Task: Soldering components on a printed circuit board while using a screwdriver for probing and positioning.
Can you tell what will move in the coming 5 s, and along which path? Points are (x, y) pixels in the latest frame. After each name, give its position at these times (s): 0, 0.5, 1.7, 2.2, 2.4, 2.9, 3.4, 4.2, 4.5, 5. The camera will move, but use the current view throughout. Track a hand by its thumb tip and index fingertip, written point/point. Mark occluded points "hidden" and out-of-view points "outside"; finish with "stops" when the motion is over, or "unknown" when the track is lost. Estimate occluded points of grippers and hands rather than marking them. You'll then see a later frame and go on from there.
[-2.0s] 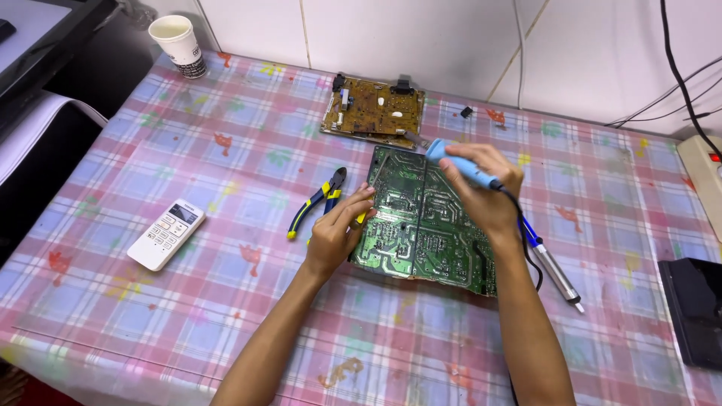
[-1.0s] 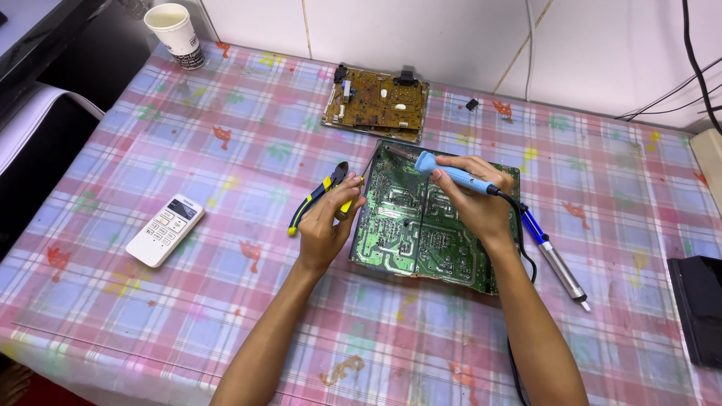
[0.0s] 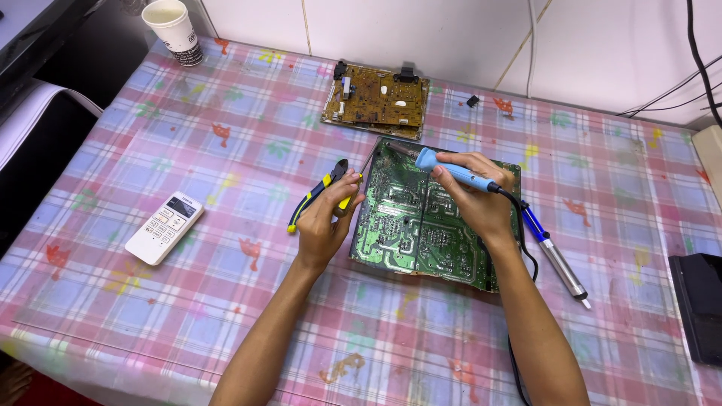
light blue soldering iron: (441, 167) (441, 168) (438, 172) (431, 180) (432, 180) (438, 182) (469, 187) (492, 203) stops
right hand: (438, 165)/(438, 157) (436, 168)/(437, 160) (434, 175)/(433, 169) (431, 191)/(422, 184) (429, 194)/(421, 187) (435, 191)/(429, 185) (467, 193)/(463, 186) (486, 207)/(485, 196) stops

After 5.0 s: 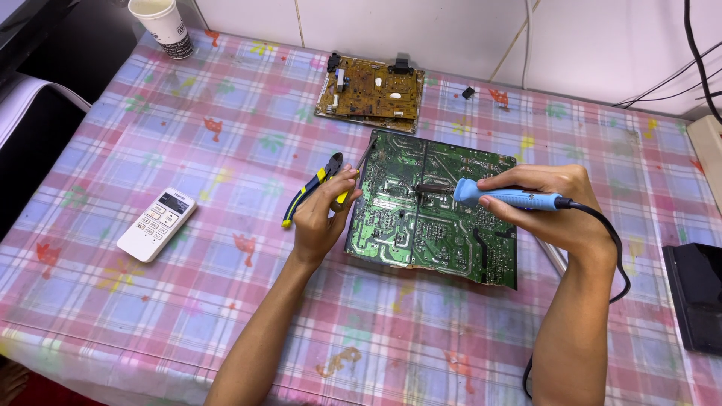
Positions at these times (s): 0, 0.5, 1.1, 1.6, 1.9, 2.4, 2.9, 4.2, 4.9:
light blue soldering iron: (487, 195) (485, 186) (438, 123) (447, 134) (463, 171) (505, 167) (498, 167) (503, 167) (505, 167)
yellow-handled screwdriver: (354, 174) (345, 169) (354, 181) (356, 184) (356, 186) (360, 185) (360, 186) (367, 189) (366, 188)
left hand: (359, 192)/(354, 185) (351, 188)/(346, 180) (362, 198)/(356, 190) (364, 200)/(357, 193) (366, 199)/(360, 194) (368, 198)/(360, 191) (367, 198)/(359, 191) (375, 205)/(363, 196) (374, 204)/(362, 196)
right hand: (483, 199)/(481, 189) (476, 189)/(472, 184) (429, 136)/(429, 136) (431, 142)/(436, 135) (447, 172)/(453, 169) (488, 162)/(501, 159) (480, 166)/(493, 165) (488, 164)/(498, 161) (488, 164)/(498, 162)

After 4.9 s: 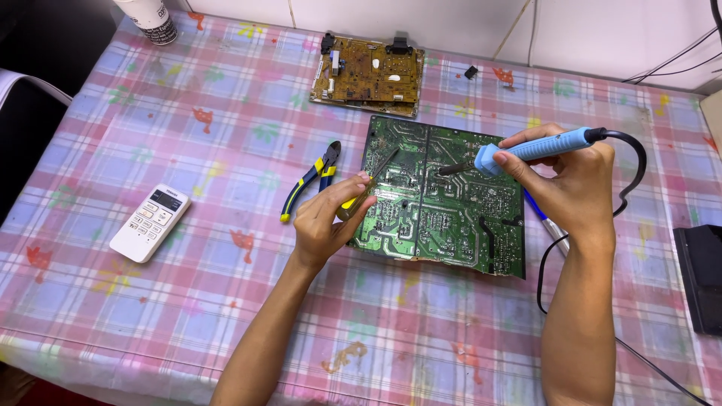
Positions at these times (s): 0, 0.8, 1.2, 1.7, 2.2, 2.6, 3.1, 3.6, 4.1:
yellow-handled screwdriver: (367, 182) (370, 185) (369, 181) (367, 182) (368, 182) (368, 182) (378, 188) (381, 190) (404, 221)
left hand: (375, 198)/(362, 190) (377, 199)/(365, 191) (376, 198)/(363, 189) (376, 198)/(363, 189) (376, 198)/(363, 190) (376, 197)/(364, 190) (386, 209)/(378, 203) (389, 210)/(383, 208) (394, 258)/(407, 247)

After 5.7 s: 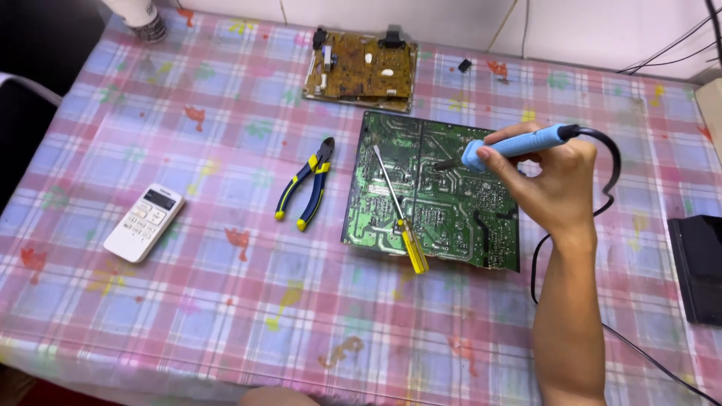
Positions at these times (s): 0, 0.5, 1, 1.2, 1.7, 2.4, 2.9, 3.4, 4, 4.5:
yellow-handled screwdriver: (400, 219) (400, 219) (400, 219) (400, 219) (403, 218) (384, 196) (363, 186) (368, 193) stops

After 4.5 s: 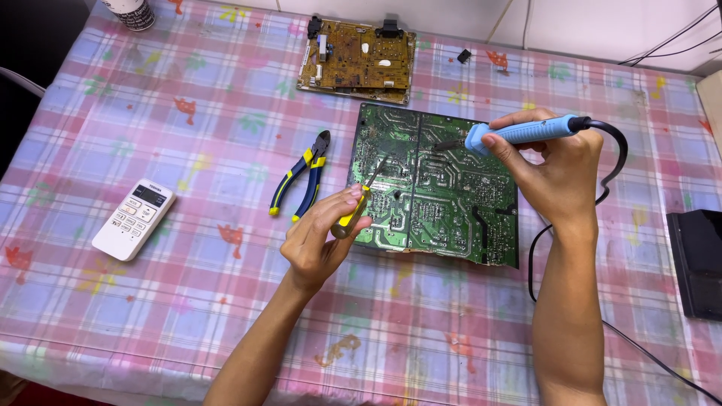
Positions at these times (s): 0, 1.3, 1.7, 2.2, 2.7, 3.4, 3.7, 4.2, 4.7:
light blue soldering iron: (504, 136) (514, 131) (522, 129) (515, 135) (518, 135) (510, 138) (514, 134) (468, 145) (456, 148)
yellow-handled screwdriver: (365, 189) (358, 183) (358, 185) (360, 186) (358, 186) (358, 187) (353, 185) (328, 174) (325, 178)
left hand: (371, 217)/(354, 204) (363, 212)/(348, 200) (363, 211)/(347, 200) (363, 211)/(348, 200) (361, 212)/(345, 199) (362, 212)/(346, 200) (358, 210)/(341, 199) (337, 204)/(317, 194) (339, 206)/(319, 195)
right hand: (485, 134)/(496, 133) (497, 131)/(504, 131) (509, 121)/(516, 124) (498, 132)/(506, 132) (498, 127)/(509, 128) (492, 135)/(501, 134) (494, 126)/(502, 130) (458, 140)/(464, 132) (445, 148)/(453, 140)

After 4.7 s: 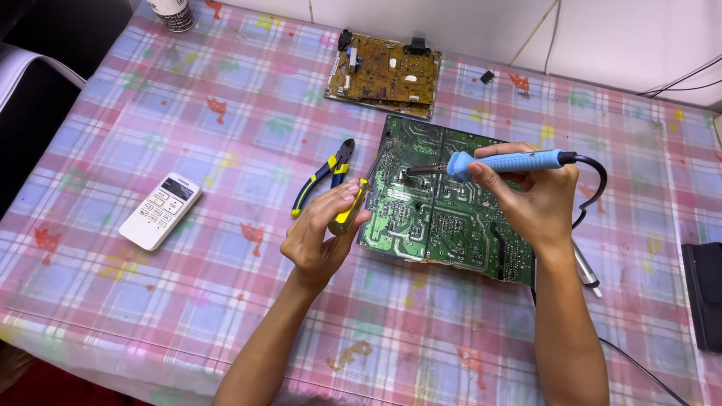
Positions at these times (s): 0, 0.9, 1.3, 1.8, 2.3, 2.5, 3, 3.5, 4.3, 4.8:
light blue soldering iron: (485, 165) (487, 164) (486, 165) (485, 166) (482, 166) (480, 167) (445, 116) (481, 150) (588, 148) (591, 146)
yellow-handled screwdriver: (363, 184) (362, 182) (366, 183) (365, 183) (364, 183) (362, 182) (364, 183) (380, 191) (425, 228) (430, 228)
left hand: (372, 212)/(355, 200) (371, 209)/(353, 197) (375, 210)/(357, 199) (374, 209)/(356, 197) (372, 210)/(355, 198) (371, 208)/(355, 196) (373, 210)/(357, 197) (387, 218)/(381, 206) (424, 291)/(442, 264) (389, 306)/(392, 262)
right hand: (474, 164)/(482, 157) (476, 162)/(485, 156) (473, 165)/(482, 158) (472, 164)/(481, 159) (470, 165)/(478, 159) (468, 166)/(475, 159) (424, 121)/(440, 119) (469, 144)/(475, 137) (571, 136)/(582, 139) (576, 133)/(586, 134)

